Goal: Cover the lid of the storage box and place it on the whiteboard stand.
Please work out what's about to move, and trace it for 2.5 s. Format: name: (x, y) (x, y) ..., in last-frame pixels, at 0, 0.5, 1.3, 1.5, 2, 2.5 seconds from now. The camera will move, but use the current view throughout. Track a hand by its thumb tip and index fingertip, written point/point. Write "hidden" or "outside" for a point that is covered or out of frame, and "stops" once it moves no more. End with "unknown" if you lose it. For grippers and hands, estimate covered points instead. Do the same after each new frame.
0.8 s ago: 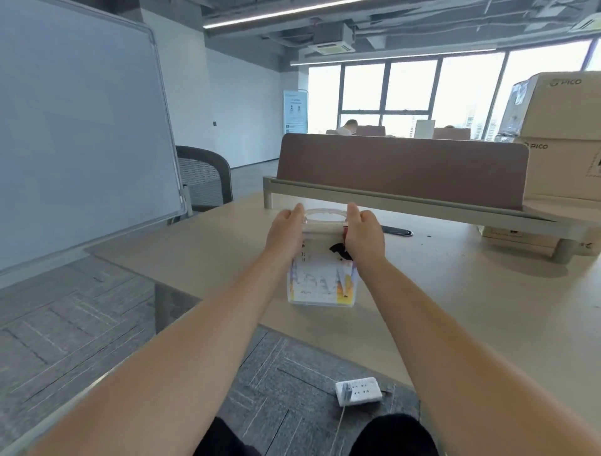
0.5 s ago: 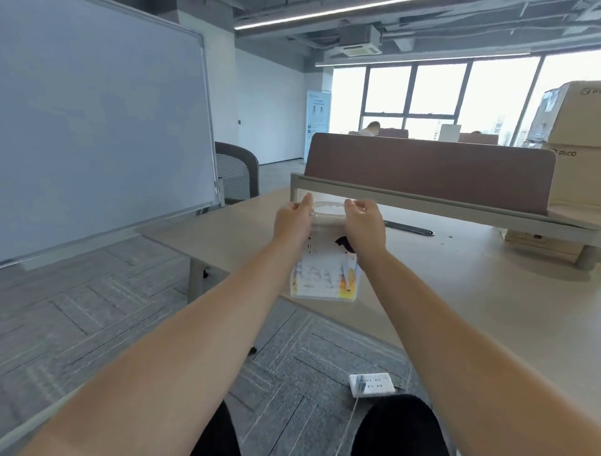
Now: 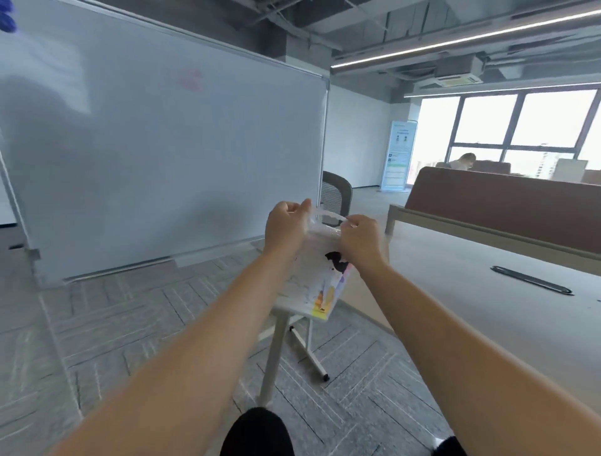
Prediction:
clear plastic marker case: (316, 271) (243, 233) (210, 229) (209, 233) stops
left hand: (309, 197)/(306, 212) (219, 227)/(204, 245) (193, 234)/(184, 239) (189, 237)/(183, 240) (190, 240)/(183, 245) (190, 241)/(183, 252)
right hand: (355, 225)/(343, 229) (286, 224)/(284, 226) (238, 225)/(244, 227) (236, 230)/(244, 230) (236, 234)/(245, 235) (232, 238)/(240, 240)

